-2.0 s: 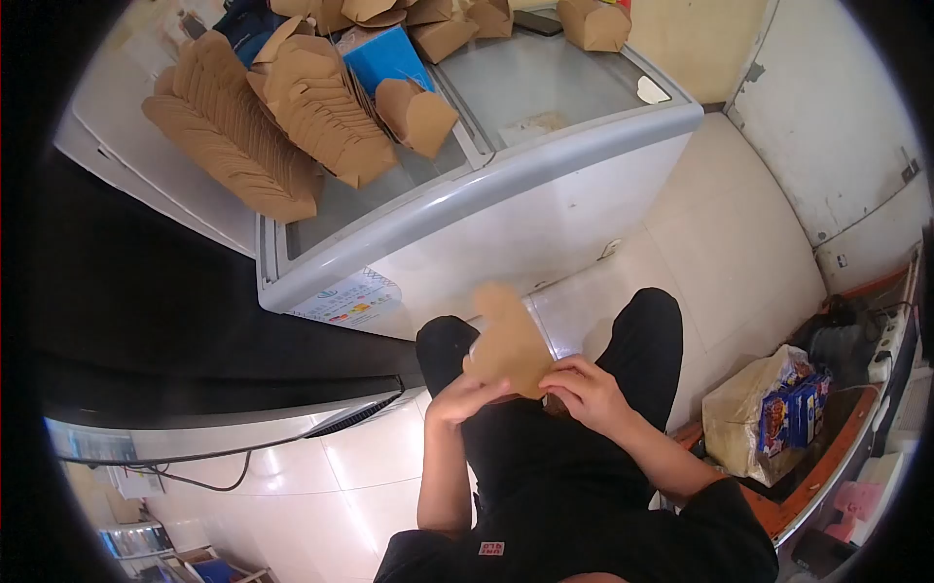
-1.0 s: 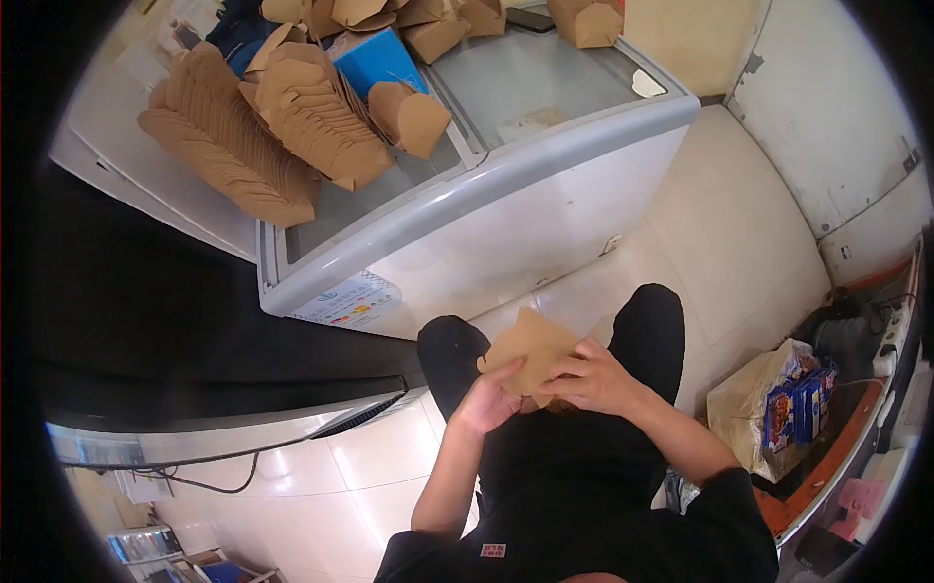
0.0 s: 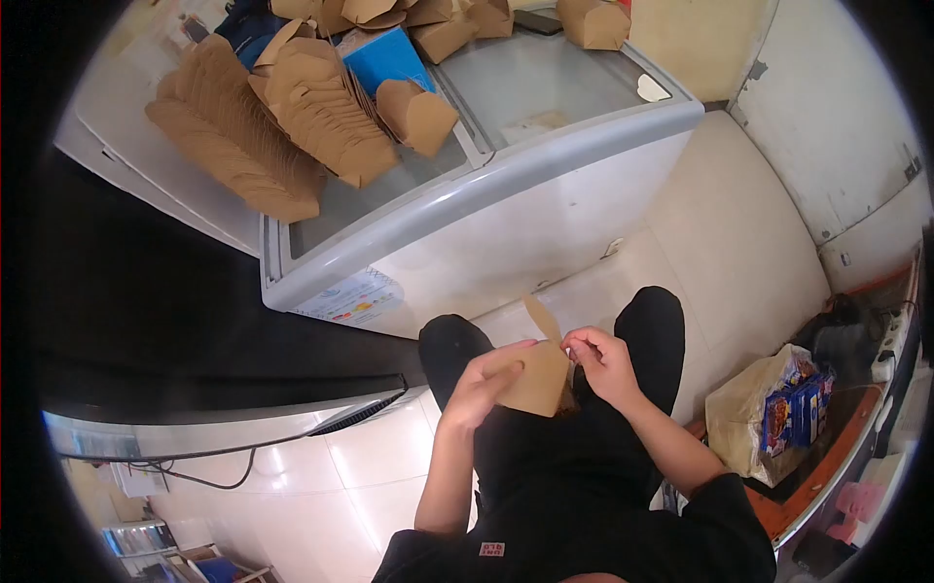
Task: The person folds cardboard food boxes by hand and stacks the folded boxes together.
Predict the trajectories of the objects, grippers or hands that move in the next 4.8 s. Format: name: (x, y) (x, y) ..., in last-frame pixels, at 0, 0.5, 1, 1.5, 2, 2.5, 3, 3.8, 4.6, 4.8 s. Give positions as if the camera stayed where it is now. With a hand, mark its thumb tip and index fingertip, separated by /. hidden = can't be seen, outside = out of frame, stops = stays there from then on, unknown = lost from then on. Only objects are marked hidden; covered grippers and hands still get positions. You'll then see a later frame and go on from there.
brown cardboard food box: (536, 370) (532, 385) (525, 360) (508, 326) (502, 338) (524, 378) (513, 396) (530, 392) (517, 387) (533, 396)
left hand: (521, 367)/(530, 343) (534, 378)/(530, 363) (523, 368)/(533, 355) (522, 347)/(527, 331) (533, 362)/(528, 339) (516, 370)/(521, 357) (512, 370)/(517, 360) (528, 372)/(531, 355) (525, 367)/(526, 352) (540, 389)/(542, 375)
right hand: (568, 347)/(563, 343) (555, 367)/(554, 365) (549, 381)/(552, 373) (544, 362)/(556, 354) (542, 359)/(557, 339) (548, 357)/(537, 345) (550, 377)/(530, 358) (564, 363)/(556, 362) (549, 377)/(543, 357) (553, 376)/(525, 351)

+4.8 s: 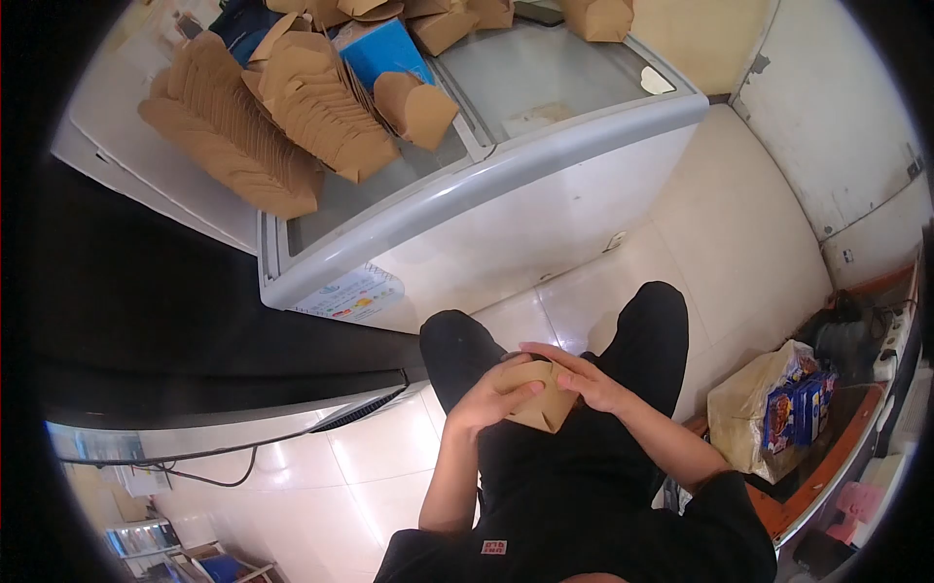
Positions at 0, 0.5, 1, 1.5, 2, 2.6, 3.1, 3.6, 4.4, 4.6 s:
brown cardboard food box: (536, 394) (579, 323) (555, 331) (578, 298) outside outside stops
brown cardboard food box: (416, 109) (416, 109) (416, 109) (416, 109) (416, 109) (416, 109) (416, 109) (488, 192) (549, 223) (526, 214)
left hand: (543, 388)/(545, 373) (500, 353)/(453, 314) (546, 400)/(530, 334) (519, 384)/(464, 307) (471, 355)/(461, 332) (453, 351)/(459, 335) (451, 347)/(456, 333) (454, 291)/(417, 233) (517, 258)/(490, 236) (479, 230)/(471, 218)
right hand: (556, 375)/(528, 349) (605, 364)/(593, 288) (546, 393)/(580, 288) (563, 382)/(607, 286) unknown

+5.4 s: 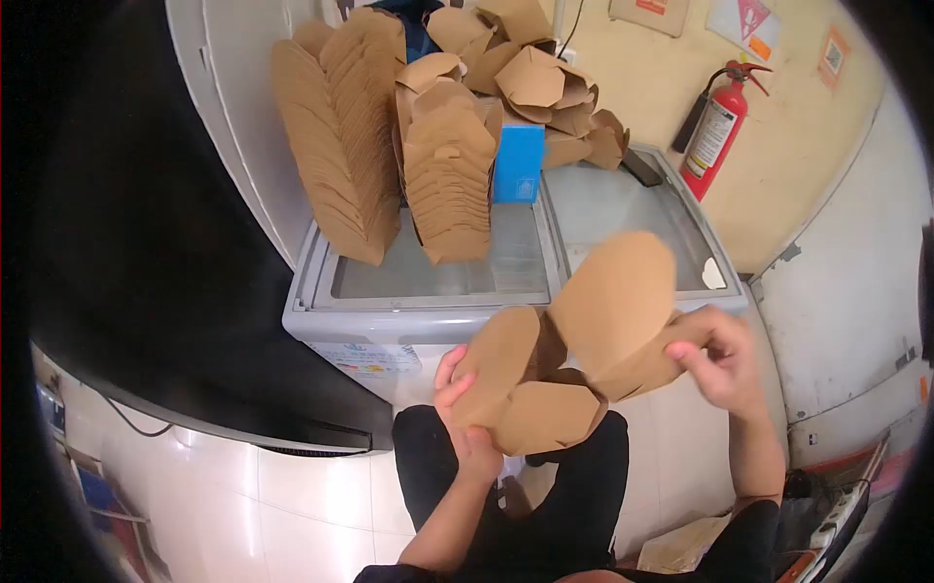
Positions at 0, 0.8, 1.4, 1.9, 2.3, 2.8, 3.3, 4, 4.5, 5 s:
brown cardboard food box: (522, 386) (506, 444) (490, 441) (489, 435) (510, 445) (504, 460) (497, 444) (507, 460) (499, 451) (489, 449)
brown cardboard food box: (620, 321) (577, 445) (564, 448) (563, 448) (576, 467) (580, 501) (580, 463) (593, 483) (574, 457) (571, 460)
left hand: (473, 433)/(469, 372) (472, 490)/(476, 415) (440, 475)/(465, 404) (441, 459)/(468, 401) (456, 466)/(495, 405) (474, 435)/(524, 394) (467, 484)/(458, 424) (478, 502)/(471, 443) (492, 483)/(480, 408) (470, 473)/(479, 407)
right hand: (672, 350)/(672, 335) (561, 483)/(548, 463) (565, 518)/(524, 488) (572, 533)/(536, 495) (577, 511)/(564, 513) (592, 569)/(570, 548) (569, 525)/(560, 510) (605, 463)/(596, 431) (585, 427)/(580, 412) (583, 436)/(563, 422)

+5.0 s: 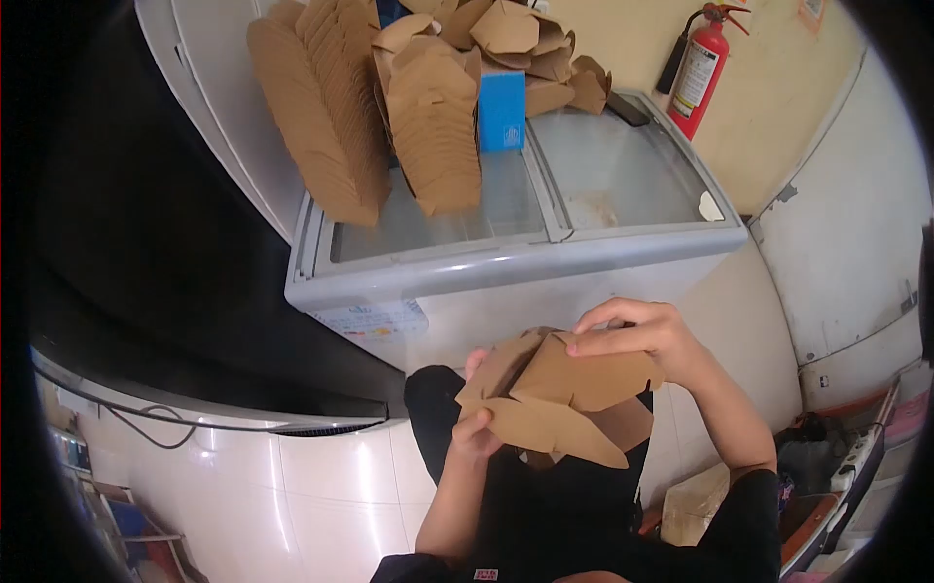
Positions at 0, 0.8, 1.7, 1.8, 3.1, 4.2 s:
brown cardboard food box: (504, 391) (534, 402) (522, 15) outside (655, 29) (652, 29)
brown cardboard food box: (587, 388) (597, 404) outside outside (669, 28) (653, 29)
left hand: (486, 415)/(488, 348) (529, 439)/(516, 348) outside/(463, 40) outside (698, 70)/(626, 12) (671, 38)/(617, 40)
right hand: (597, 363)/(574, 347) (591, 360)/(579, 354) outside outside (714, 56)/(690, 42) (683, 29)/(671, 29)

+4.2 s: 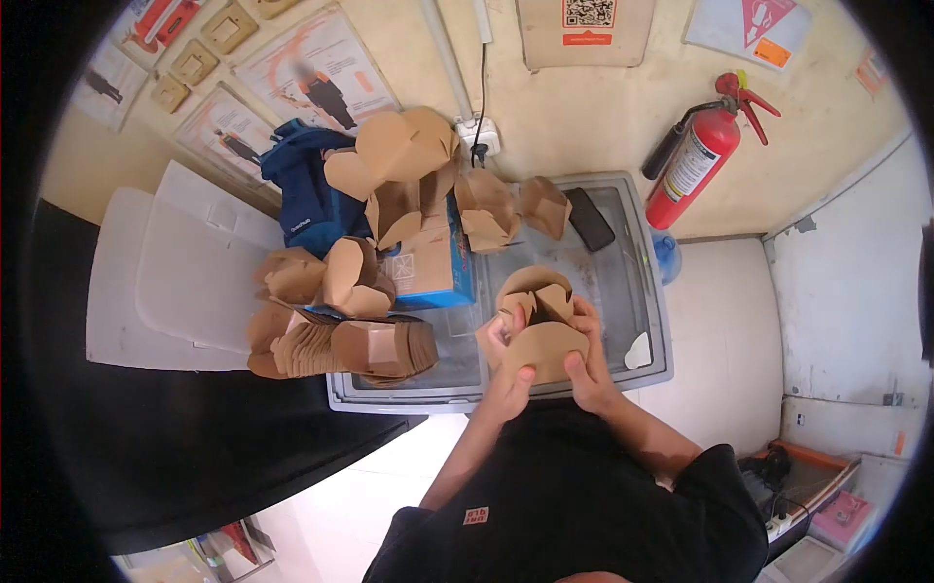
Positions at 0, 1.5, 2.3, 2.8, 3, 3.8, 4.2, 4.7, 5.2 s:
brown cardboard food box: (540, 328) (519, 321) (518, 353) (530, 361) (513, 357) (518, 367) (529, 387) (504, 343) (519, 353)
brown cardboard food box: (541, 326) (545, 309) (556, 350) (570, 358) (567, 344) (563, 364) (552, 395) (525, 343) (516, 350)
left hand: (534, 376)/(515, 312) (525, 355)/(473, 327) (536, 380)/(475, 337) (538, 399)/(508, 327) (527, 392)/(492, 324) (524, 404)/(487, 322) (496, 378)/(518, 345) (463, 368)/(456, 324) (527, 409)/(489, 321)
right hand: (554, 363)/(572, 310) (541, 350)/(574, 288) (593, 337)/(567, 323) (597, 341)/(580, 327) (593, 334)/(588, 319) (572, 351)/(539, 367) (553, 424)/(531, 405) (543, 393)/(523, 355) (541, 403)/(540, 315)

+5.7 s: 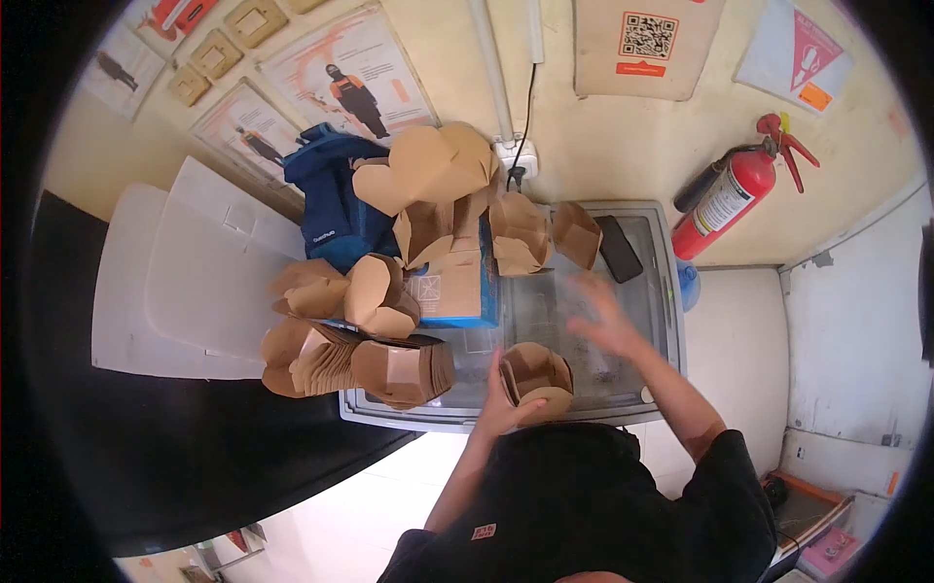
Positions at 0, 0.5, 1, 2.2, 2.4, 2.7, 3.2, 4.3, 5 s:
brown cardboard food box: (536, 382) (536, 381) (551, 386) (558, 399) (550, 397) (550, 395) (540, 375) (547, 400) (552, 398)
brown cardboard food box: (575, 235) (595, 278) (574, 361) (571, 392) (562, 392) (554, 392) (545, 371) hidden hidden
brown cardboard food box: (520, 232) (520, 232) (520, 232) (520, 232) (520, 232) (520, 232) (578, 344) (579, 390) (566, 389)
left hand: (545, 404)/(500, 349) (547, 411)/(504, 353) (566, 411)/(540, 353) (563, 424)/(544, 371) (558, 422)/(535, 373) (554, 422)/(527, 372) (559, 398)/(518, 353) (558, 422)/(538, 377) (564, 423)/(537, 372)
right hand: (567, 333)/(568, 284) (621, 288)/(621, 283) (586, 376)/(588, 370) (551, 418)/(541, 416) (545, 427)/(544, 427) (540, 276)/(540, 260) (585, 338)/(598, 343) (569, 406)/(571, 402) (543, 418)/(545, 418)

